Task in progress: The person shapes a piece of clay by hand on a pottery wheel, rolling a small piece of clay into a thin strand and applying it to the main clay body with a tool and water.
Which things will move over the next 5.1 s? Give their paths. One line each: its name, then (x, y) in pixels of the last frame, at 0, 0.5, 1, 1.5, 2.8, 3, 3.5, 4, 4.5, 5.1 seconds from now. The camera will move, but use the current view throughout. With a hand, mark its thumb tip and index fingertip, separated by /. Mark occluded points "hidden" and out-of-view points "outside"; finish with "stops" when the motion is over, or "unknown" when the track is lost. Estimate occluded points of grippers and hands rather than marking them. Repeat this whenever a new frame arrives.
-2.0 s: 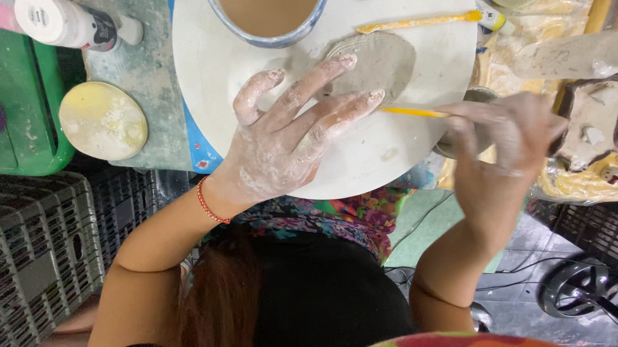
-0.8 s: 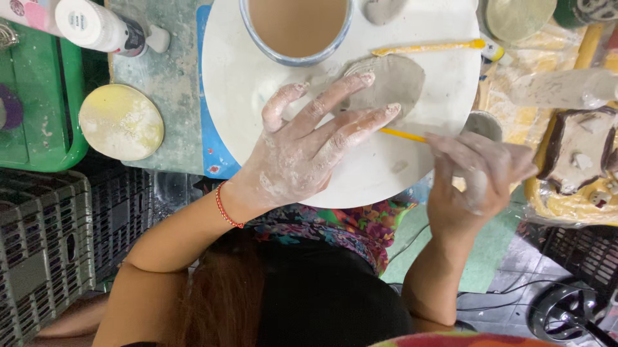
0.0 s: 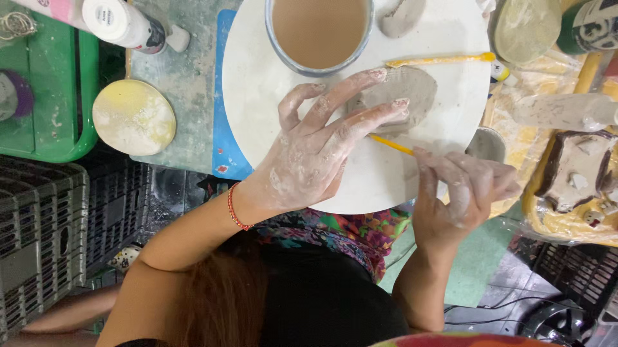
yellow paintbrush: (408, 150) (435, 151) (443, 156) (423, 157) (419, 140) (433, 144) (418, 150) (422, 158) (412, 159) (420, 164)
left hand: (346, 128)/(395, 103) (350, 132)/(392, 107) (337, 142)/(374, 102) (328, 143)/(361, 102) (328, 133)/(358, 101) (329, 131)/(358, 101) (331, 129)/(355, 102) (330, 133)/(354, 97) (330, 139)/(358, 105) (329, 142)/(356, 105)
right hand: (421, 160)/(428, 168) (449, 160)/(450, 163) (461, 167)/(458, 169) (437, 162)/(439, 166) (433, 148)/(430, 146) (447, 155)/(443, 150) (428, 156)/(430, 158) (431, 164)/(435, 165) (420, 166)/(422, 167) (425, 172)/(425, 171)

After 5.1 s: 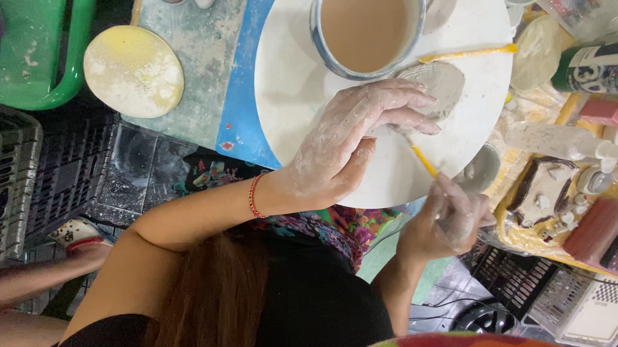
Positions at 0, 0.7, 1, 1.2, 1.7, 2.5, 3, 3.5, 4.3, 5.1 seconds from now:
yellow paintbrush: (432, 171) (417, 162) (425, 162) (429, 166) (445, 167) (431, 161) (440, 160) (434, 161) (444, 165) (433, 168)
left hand: (365, 139)/(411, 106) (362, 137)/(413, 100) (368, 134)/(415, 100) (373, 135)/(419, 98) (364, 131)/(419, 93) (360, 132)/(415, 98) (366, 130)/(418, 91) (359, 135)/(414, 99) stops
right hand: (434, 179)/(437, 179) (420, 173)/(426, 171) (427, 173)/(434, 169) (432, 176)/(439, 171) (448, 182)/(450, 176) (438, 165)/(441, 166) (448, 171)/(451, 165) (441, 172)/(444, 166) (455, 175)/(458, 170) (440, 178)/(444, 175)

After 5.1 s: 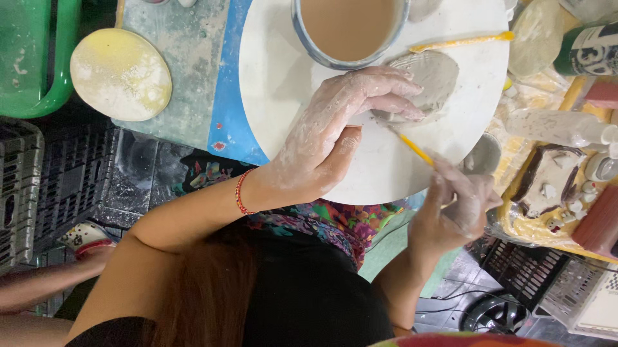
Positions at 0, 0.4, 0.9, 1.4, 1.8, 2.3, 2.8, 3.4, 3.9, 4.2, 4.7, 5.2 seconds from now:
yellow paintbrush: (427, 159) (440, 160) (428, 155) (458, 194) (457, 194) (459, 197) (461, 173) (450, 186) (442, 190) (451, 205) (500, 118) (487, 50)
left hand: (346, 126)/(396, 89) (348, 125)/(402, 83) (347, 128)/(395, 93) (367, 188)/(402, 112) (357, 193)/(403, 115) (344, 191)/(395, 102) (360, 165)/(401, 92) (353, 174)/(406, 102) (361, 163)/(404, 108) (358, 171)/(395, 99) (329, 159)/(362, 73) (320, 149)/(343, 72)
right hand: (435, 170)/(438, 167) (446, 170)/(450, 167) (435, 166)/(439, 161) (464, 207)/(466, 193) (459, 202)/(465, 194) (462, 217)/(466, 209) (473, 220)/(474, 198) (467, 221)/(464, 202) (460, 216)/(455, 199) (462, 226)/(466, 213) (525, 142)/(532, 139) (516, 64)/(520, 64)

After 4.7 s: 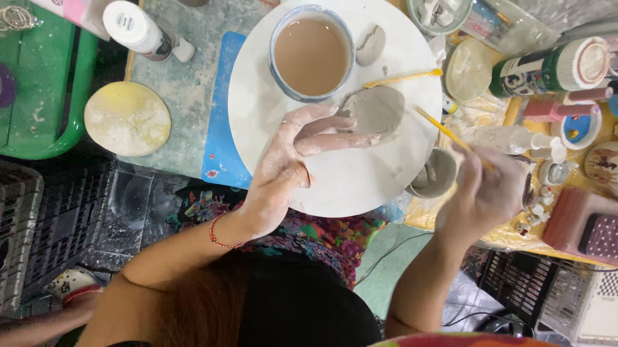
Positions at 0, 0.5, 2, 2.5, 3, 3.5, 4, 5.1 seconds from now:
yellow paintbrush: (454, 138) (432, 85) (424, 200) (419, 190) (391, 169) (393, 158) (387, 168) (382, 164)
left hand: (309, 181)/(328, 110) (302, 174)/(314, 110) (313, 185)/(339, 119) (315, 185)/(337, 124) (310, 169)/(319, 114) (304, 169)/(314, 111) (300, 171)/(313, 111) (303, 162)/(310, 112)
right hand: (476, 155)/(482, 152) (457, 94)/(459, 94) (446, 217)/(455, 208) (441, 212)/(449, 204) (411, 177)/(412, 176) (410, 166)/(409, 164) (408, 177)/(409, 176) (401, 176)/(402, 172)

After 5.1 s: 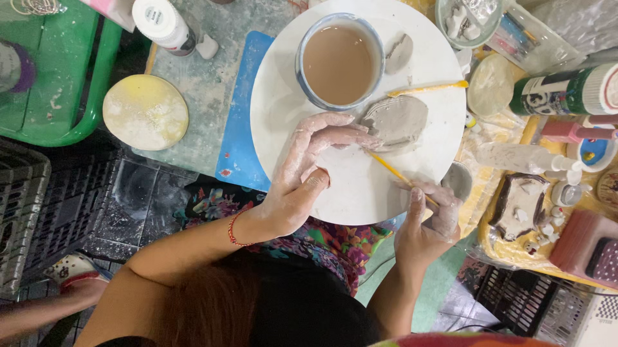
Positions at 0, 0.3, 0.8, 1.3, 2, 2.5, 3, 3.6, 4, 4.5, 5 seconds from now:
yellow paintbrush: (400, 176) (406, 181) (413, 181) (412, 181) (411, 179) (409, 181) (411, 180) (410, 178) (405, 181) (413, 179) (408, 182)
right hand: (418, 190)/(420, 187) (427, 197)/(428, 196) (432, 199)/(433, 198) (428, 195)/(429, 196) (428, 195)/(428, 196) (424, 195)/(424, 195) (429, 192)/(429, 192) (427, 189)/(429, 189) (424, 195)/(428, 192) (427, 191)/(430, 191) (423, 195)/(425, 193)

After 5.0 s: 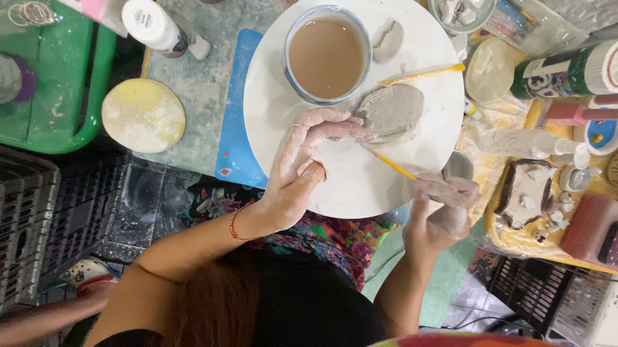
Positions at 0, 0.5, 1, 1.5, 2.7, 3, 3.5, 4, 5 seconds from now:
yellow paintbrush: (407, 173) (440, 184) (399, 189) (400, 187) (411, 191) (464, 178) (383, 178) (359, 142) (357, 134)
oval clay slab: (390, 112) (393, 119) (385, 129) (381, 133) (344, 140) (334, 137) (334, 129) stops
blue and white water bowl: (327, 55) (337, 46) (366, 40) (377, 40) (437, 96) (431, 109) (435, 121) stops
yellow clay modeling tool: (422, 74) (430, 87) (429, 118) (425, 128) (358, 186) (336, 183) (328, 178) stops
small clay lump: (388, 42) (400, 49) (419, 72) (423, 83) (396, 166) (379, 173) (370, 178) hidden hidden
left hand: (320, 172)/(336, 117) (310, 160)/(328, 103) (300, 139)/(320, 94) (308, 112)/(316, 75) (309, 125)/(319, 92) (322, 119)/(325, 96) (328, 97)/(334, 70) (326, 111)/(337, 94) (323, 118)/(331, 81)
right hand: (422, 186)/(424, 184) (455, 198)/(464, 200) (412, 196)/(425, 201) (407, 193)/(412, 194) (416, 201)/(431, 208) (468, 187)/(479, 189) (387, 188)/(401, 185) (362, 159)/(369, 147) (359, 152)/(364, 137)

